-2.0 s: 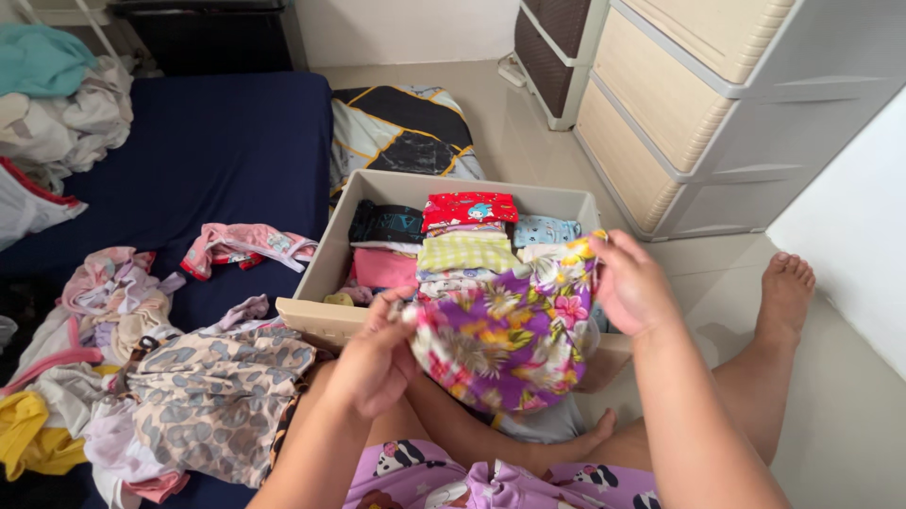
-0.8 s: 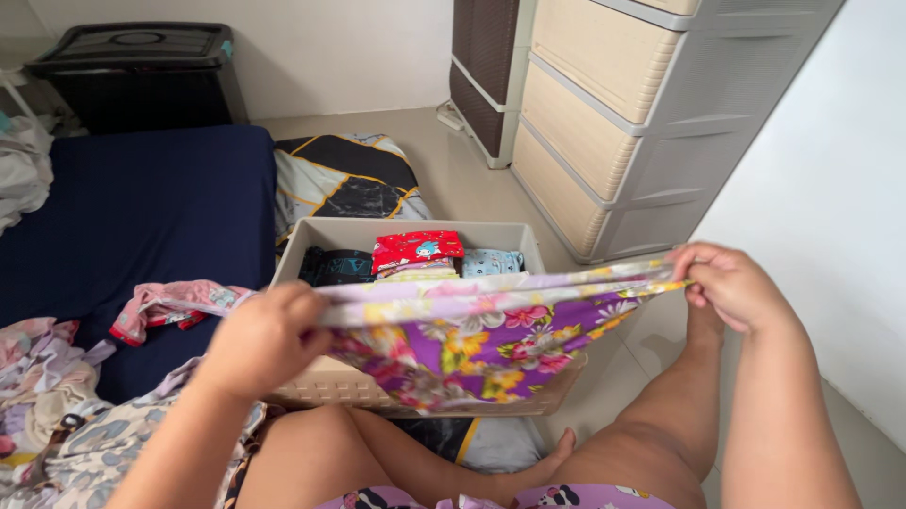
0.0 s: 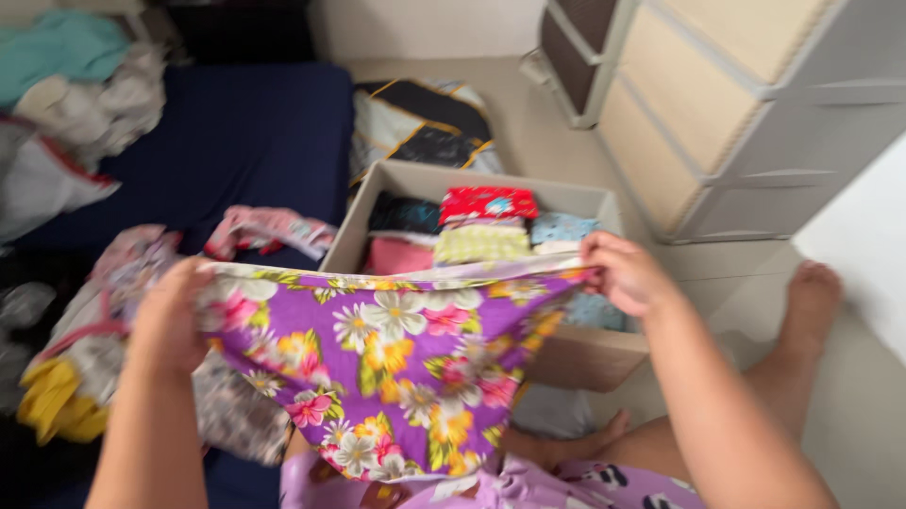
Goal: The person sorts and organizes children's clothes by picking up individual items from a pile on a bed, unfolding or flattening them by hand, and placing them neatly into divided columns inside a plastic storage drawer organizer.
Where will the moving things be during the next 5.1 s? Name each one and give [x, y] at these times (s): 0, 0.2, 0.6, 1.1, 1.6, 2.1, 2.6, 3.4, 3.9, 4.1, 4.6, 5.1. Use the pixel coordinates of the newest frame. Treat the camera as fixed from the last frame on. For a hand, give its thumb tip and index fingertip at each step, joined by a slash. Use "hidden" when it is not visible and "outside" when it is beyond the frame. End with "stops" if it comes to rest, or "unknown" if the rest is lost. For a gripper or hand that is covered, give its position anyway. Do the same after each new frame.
purple floral underwear: [389, 361] [380, 381] [379, 379] [396, 297] [418, 277] [411, 276] [420, 297] [336, 327] [357, 416] [352, 415] [425, 289] [477, 286]
left hand: [198, 270]/[219, 277] [264, 367]/[238, 374] [304, 401]/[313, 399] [247, 262]/[247, 251] [245, 257]/[239, 220] [217, 279]/[183, 230] [404, 290]/[408, 253] [306, 368]/[288, 321] [331, 430]/[326, 424] [291, 425]/[263, 426] [377, 304]/[379, 277] [436, 306]/[448, 280]
right hand: [590, 256]/[589, 254] [508, 319]/[510, 325] [475, 363]/[462, 366] [556, 248]/[542, 244] [652, 153]/[644, 147] [648, 178]/[632, 165] [462, 267]/[455, 240] [436, 311]/[421, 279] [414, 376]/[411, 369] [407, 362]/[413, 348] [480, 284]/[482, 257] [514, 302]/[497, 269]

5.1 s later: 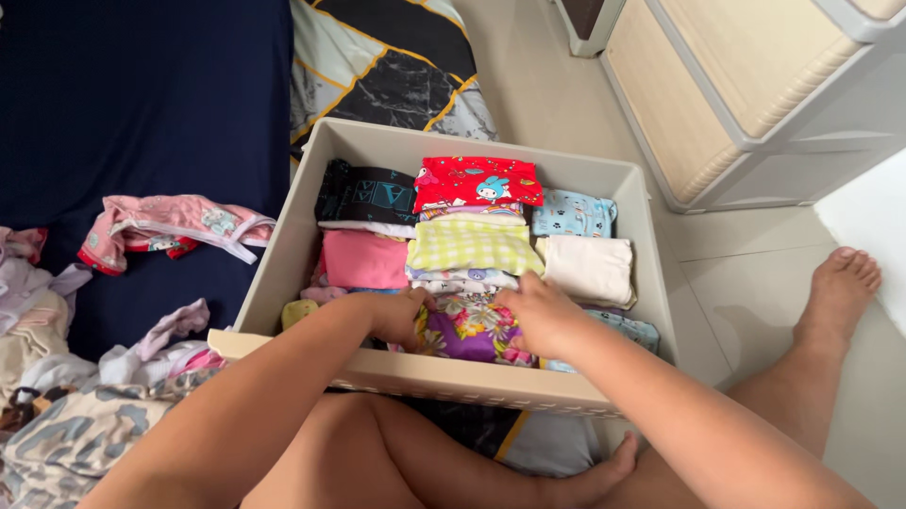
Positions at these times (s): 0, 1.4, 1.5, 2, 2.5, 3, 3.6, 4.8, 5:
purple floral underwear: [471, 332] [464, 384] stops
leopard print underwear: [85, 438] outside outside outside outside outside outside outside outside
left hand: [415, 353]/[430, 307] [162, 478]/[165, 482] [186, 495]/[209, 479] outside outside outside outside/[392, 490] outside outside
right hand: [518, 346]/[497, 299] outside/[294, 470] outside/[267, 479] outside [601, 492]/[570, 434] outside outside outside outside

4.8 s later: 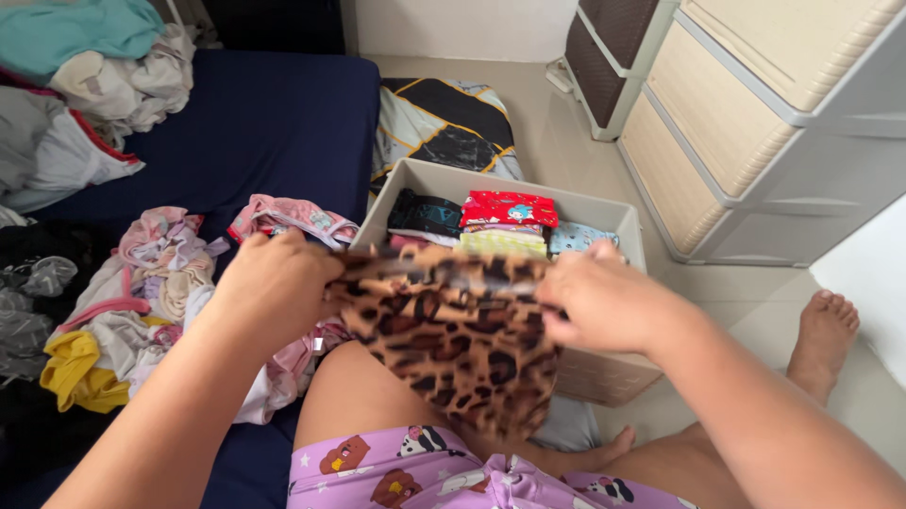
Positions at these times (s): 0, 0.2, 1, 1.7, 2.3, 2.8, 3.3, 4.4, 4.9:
leopard print underwear: [453, 332] [424, 275] [405, 274] [392, 280] [408, 238] [385, 410] [379, 417] [503, 268] [499, 282]
left hand: [346, 307]/[330, 281] [289, 253]/[285, 223] [254, 257]/[265, 227] [292, 287]/[287, 244] [245, 208]/[250, 218] [240, 435]/[248, 452] [285, 422]/[253, 411] [457, 291]/[443, 283] [470, 290]/[470, 270]
right hand: [556, 330]/[557, 318] [558, 265]/[565, 252] [556, 218]/[545, 199] [512, 272]/[499, 254] [545, 179]/[535, 185] [509, 371]/[514, 376] [460, 353]/[470, 338] [521, 269]/[526, 245] [516, 295]/[530, 268]

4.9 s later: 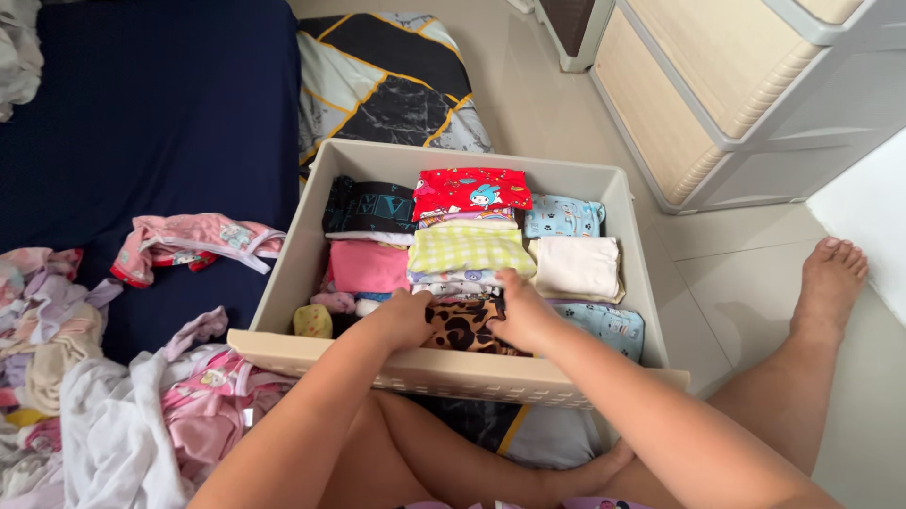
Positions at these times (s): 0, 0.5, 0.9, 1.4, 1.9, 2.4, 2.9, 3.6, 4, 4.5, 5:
leopard print underwear: [467, 322] [424, 320] [460, 333] stops
pink Hello Kitty underwear: [219, 396] [219, 396] [219, 396] [250, 378] [147, 404] [408, 410] [446, 443] [468, 480] [462, 456] [479, 442] [457, 450]
left hand: [433, 328]/[432, 298] [443, 350]/[430, 313] [383, 314]/[374, 287] [209, 418]/[191, 381] outside/[27, 417] [271, 398]/[275, 391] [440, 488]/[397, 458] outside [408, 441]/[403, 446] [400, 445]/[427, 412] [358, 469]/outside
right hand: [492, 328]/[507, 287] [428, 320]/[418, 315] [458, 325]/[443, 302] [318, 393]/[309, 379] [243, 457]/[232, 392] [364, 387]/[358, 381] [460, 410]/[412, 430] [482, 432]/[457, 449] [506, 470]/[531, 475] [527, 501]/[499, 434] [536, 397]/[513, 376]

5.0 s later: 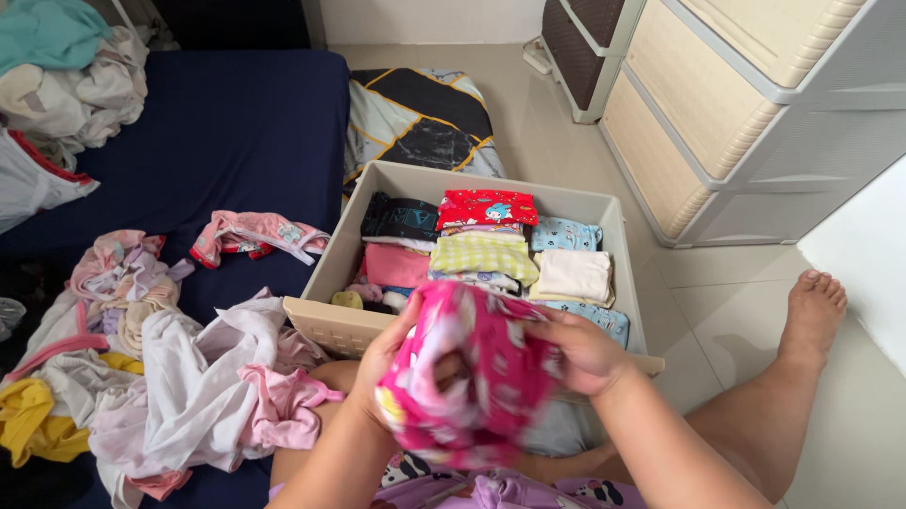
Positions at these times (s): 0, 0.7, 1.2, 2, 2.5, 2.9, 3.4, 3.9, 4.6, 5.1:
pink Hello Kitty underwear: [467, 370] [504, 366] [539, 341] [523, 344] [489, 333] [494, 332] [491, 325] [528, 325] [525, 311] [514, 330]
left hand: [418, 290]/[445, 329] [489, 389]/[492, 341] [504, 414]/[524, 405] [391, 331]/[427, 320] [456, 296]/[481, 274] [436, 287]/[482, 284] [439, 287]/[479, 272] [476, 383]/[454, 345] [439, 258]/[442, 251] [438, 249]/[426, 231]
right hand: [529, 322]/[514, 312] [569, 303]/[551, 297] [605, 283]/[588, 235] [685, 247]/[685, 274] [505, 375]/[517, 341] [520, 355]/[543, 336] [520, 343]/[529, 334] [700, 257]/[710, 258] [722, 278]/[708, 287] [723, 250]/[711, 266]

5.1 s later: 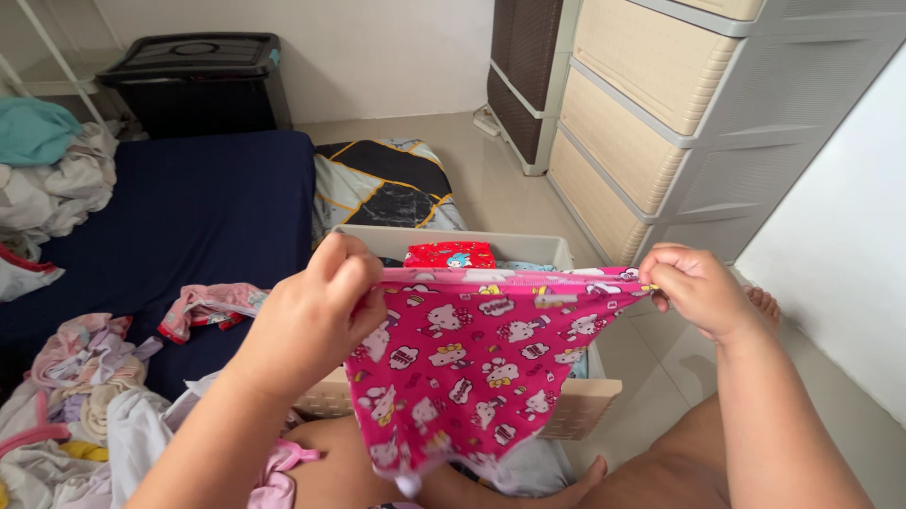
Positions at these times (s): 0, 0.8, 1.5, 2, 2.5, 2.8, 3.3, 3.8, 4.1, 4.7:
pink Hello Kitty underwear: [467, 361] [465, 346] [456, 343] [448, 295] [457, 386] [446, 410] [428, 362] [224, 297] [280, 439] [334, 491]
left hand: [385, 292]/[371, 277] [383, 285]/[370, 274] [335, 274]/[321, 249] [289, 227]/[271, 232] [452, 285]/[448, 279] [440, 300]/[442, 286] [351, 366]/[343, 338] [144, 257]/[108, 250] outside outside/[262, 478]
right hand: [649, 270]/[641, 285] [657, 273]/[647, 284] [647, 268]/[667, 272] [642, 193]/[646, 178] [460, 285]/[458, 267] [447, 346]/[456, 303] [491, 286]/[500, 272] [309, 231]/[301, 210] [403, 459]/[395, 447] [395, 478]/[392, 429]

